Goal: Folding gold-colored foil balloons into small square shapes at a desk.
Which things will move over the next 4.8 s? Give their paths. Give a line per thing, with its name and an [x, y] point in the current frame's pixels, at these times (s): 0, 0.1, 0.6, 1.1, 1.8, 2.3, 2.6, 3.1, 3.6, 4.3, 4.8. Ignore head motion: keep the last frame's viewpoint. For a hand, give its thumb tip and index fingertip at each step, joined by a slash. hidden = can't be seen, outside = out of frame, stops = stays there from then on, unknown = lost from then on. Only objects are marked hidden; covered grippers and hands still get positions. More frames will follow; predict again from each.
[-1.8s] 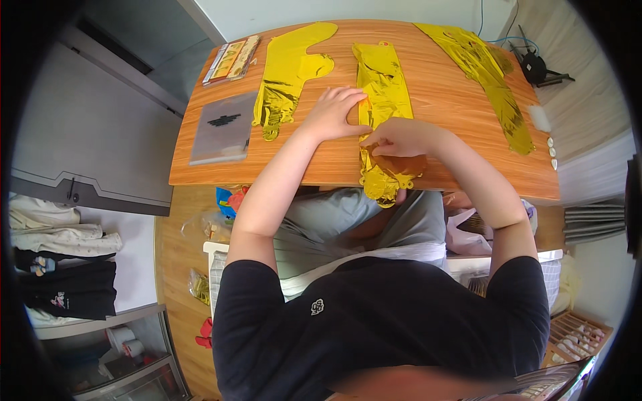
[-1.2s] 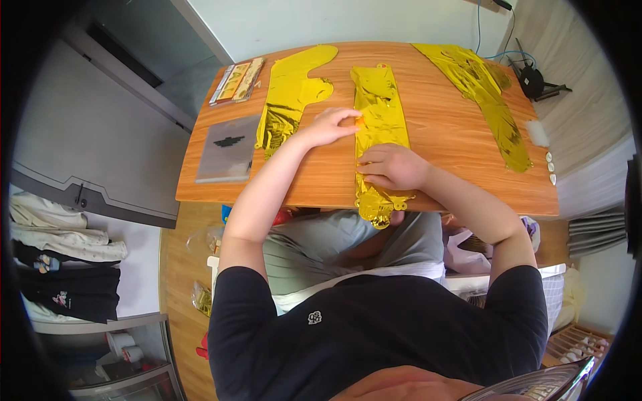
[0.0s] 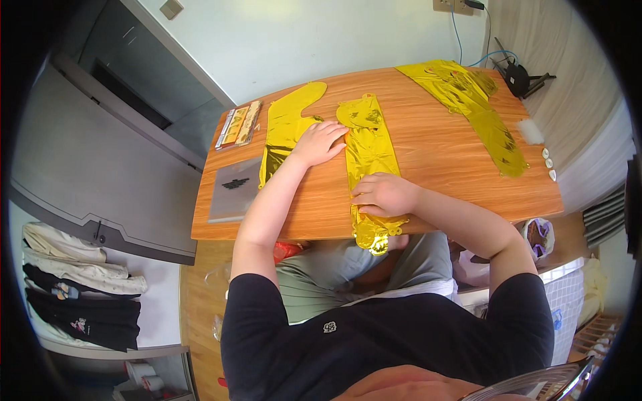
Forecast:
gold foil balloon: [373, 165] [373, 165] [373, 166] [373, 166] [373, 167] [369, 170] [376, 174] [377, 180] stops
left hand: [344, 145]/[347, 128] [343, 145]/[346, 128] [347, 160]/[345, 126] [357, 152]/[344, 124] [357, 181]/[364, 147] [352, 158]/[347, 127] [366, 186]/[372, 155] [373, 195]/[371, 153] [377, 194]/[377, 153] [381, 200]/[378, 152] [382, 196]/[378, 151]
right hand: [363, 212]/[356, 203] [363, 212]/[355, 204] [364, 214]/[356, 204] [362, 212]/[354, 204] [362, 217]/[356, 208] [360, 219]/[349, 211] [363, 224]/[355, 217] [387, 153]/[386, 153] [386, 152]/[390, 151] [408, 213]/[398, 198] [395, 219]/[391, 215]

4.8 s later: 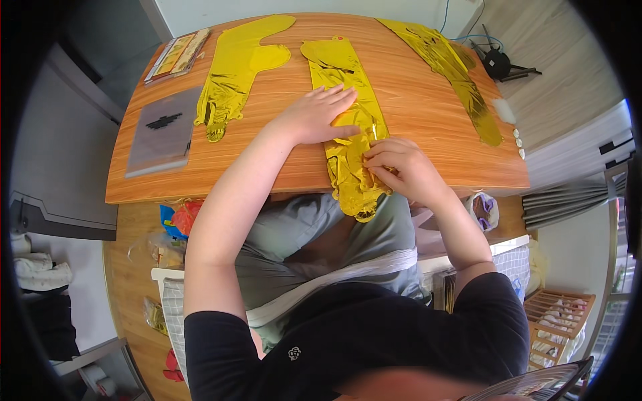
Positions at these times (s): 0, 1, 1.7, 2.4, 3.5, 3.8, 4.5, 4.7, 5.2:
gold foil balloon: [353, 122] [354, 124] [345, 130] hidden [359, 129] [357, 131] [357, 139] stops
left hand: [356, 142]/[353, 92] [354, 149]/[353, 92] [334, 142]/[346, 91] unknown
right hand: [377, 169]/[373, 164] [377, 178]/[376, 125] [378, 275]/[309, 260] [409, 322]/[408, 305] [421, 156]/[400, 136] [415, 156]/[394, 137] [402, 186]/[383, 159] [398, 190]/[377, 161] [389, 190]/[372, 168]

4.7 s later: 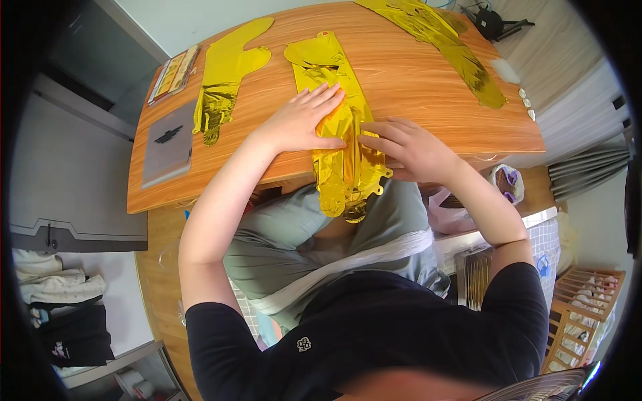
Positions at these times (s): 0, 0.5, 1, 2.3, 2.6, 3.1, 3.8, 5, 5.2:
gold foil balloon: [343, 122] [337, 122] [341, 127] [343, 130] [341, 129] [341, 130] [342, 131] [338, 111] [340, 107]
left hand: [342, 148]/[340, 91] [297, 102]/[304, 65] [326, 169]/[353, 141] [329, 170]/[355, 143] [325, 168]/[354, 143] [324, 169]/[347, 146] [321, 175]/[345, 151] [324, 168]/[334, 133] [318, 164]/[324, 132]
right hand: [392, 167]/[361, 139] [383, 168]/[358, 148] [384, 177]/[361, 158] [387, 164]/[371, 147] [385, 166]/[363, 151] [379, 164]/[365, 151] [383, 164]/[367, 149] [380, 151]/[372, 134] [382, 149]/[374, 132]

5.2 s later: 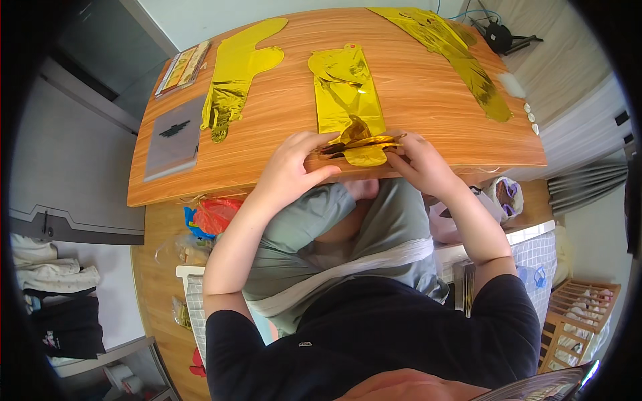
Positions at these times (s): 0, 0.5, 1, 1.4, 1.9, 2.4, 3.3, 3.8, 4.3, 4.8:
gold foil balloon: [351, 112] [350, 113] [347, 108] [349, 109] [352, 106] [354, 107] [359, 137] [357, 136] [357, 137] [353, 112]
left hand: [327, 168]/[334, 136] [330, 171]/[318, 155] [330, 152]/[312, 116] [330, 151]/[310, 104] [347, 186]/[347, 162] [328, 175]/[320, 150] [320, 173]/[321, 167] [322, 176]/[322, 171] [323, 177]/[322, 172] [328, 162]/[314, 165]
right hand: [390, 156]/[383, 139] [387, 154]/[395, 145] [385, 143]/[388, 114] [383, 144]/[389, 105] [385, 146]/[388, 109] [386, 149]/[388, 109] [402, 175]/[389, 161] [400, 177]/[389, 161] [405, 176]/[389, 161] [392, 152]/[395, 129]

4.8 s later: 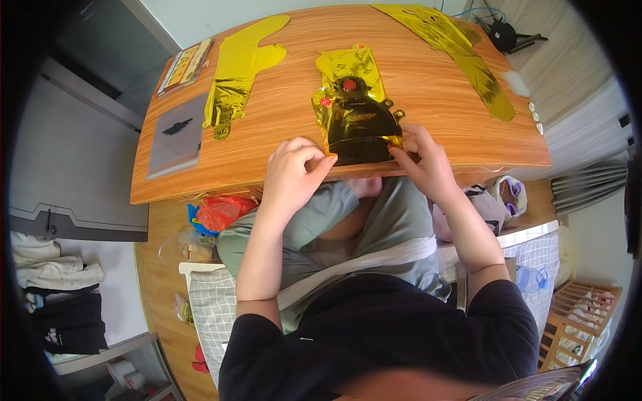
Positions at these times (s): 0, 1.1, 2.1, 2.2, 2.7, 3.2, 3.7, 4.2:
gold foil balloon: [357, 110] [364, 109] [365, 111] [367, 111] [364, 130] [371, 129] [367, 146] [367, 149]
left hand: [331, 160]/[317, 163] [370, 192]/[360, 160] [359, 179]/[359, 160] [353, 177]/[353, 159] [340, 185]/[354, 168] [339, 175]/[362, 127] [335, 180]/[358, 148] [337, 181]/[356, 152]
right hand: [396, 151]/[399, 127] [401, 155]/[410, 126] [405, 173]/[404, 163] [405, 173]/[405, 164] [404, 194]/[407, 187] [407, 166]/[398, 135] [407, 174]/[392, 154] [402, 171]/[391, 158]

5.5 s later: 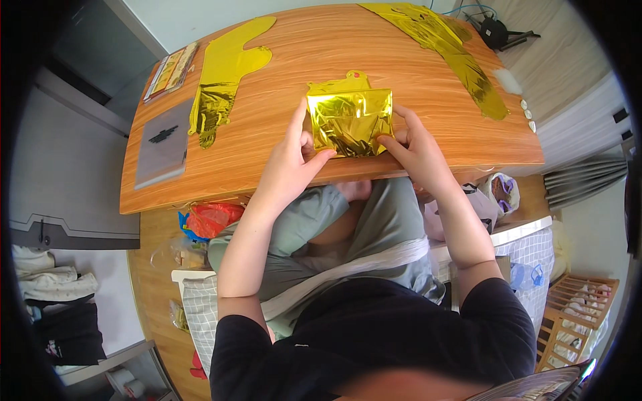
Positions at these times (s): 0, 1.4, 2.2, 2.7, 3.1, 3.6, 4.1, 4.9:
gold foil balloon: [349, 118] [355, 158] [355, 158] [351, 123] [347, 121] [345, 120] [345, 121] [341, 132]
left hand: [330, 157]/[299, 102] [332, 184]/[354, 166] [336, 182]/[348, 168] [338, 158]/[329, 133] [331, 146]/[287, 94] [350, 188]/[346, 158] [358, 191]/[354, 161] [360, 191]/[348, 156]
right hand: [383, 142]/[391, 110] [390, 182]/[382, 165] [392, 179]/[382, 167] [384, 154]/[385, 115] [375, 139]/[392, 92] [375, 139]/[386, 93] [384, 174]/[377, 156] [386, 152]/[393, 151]

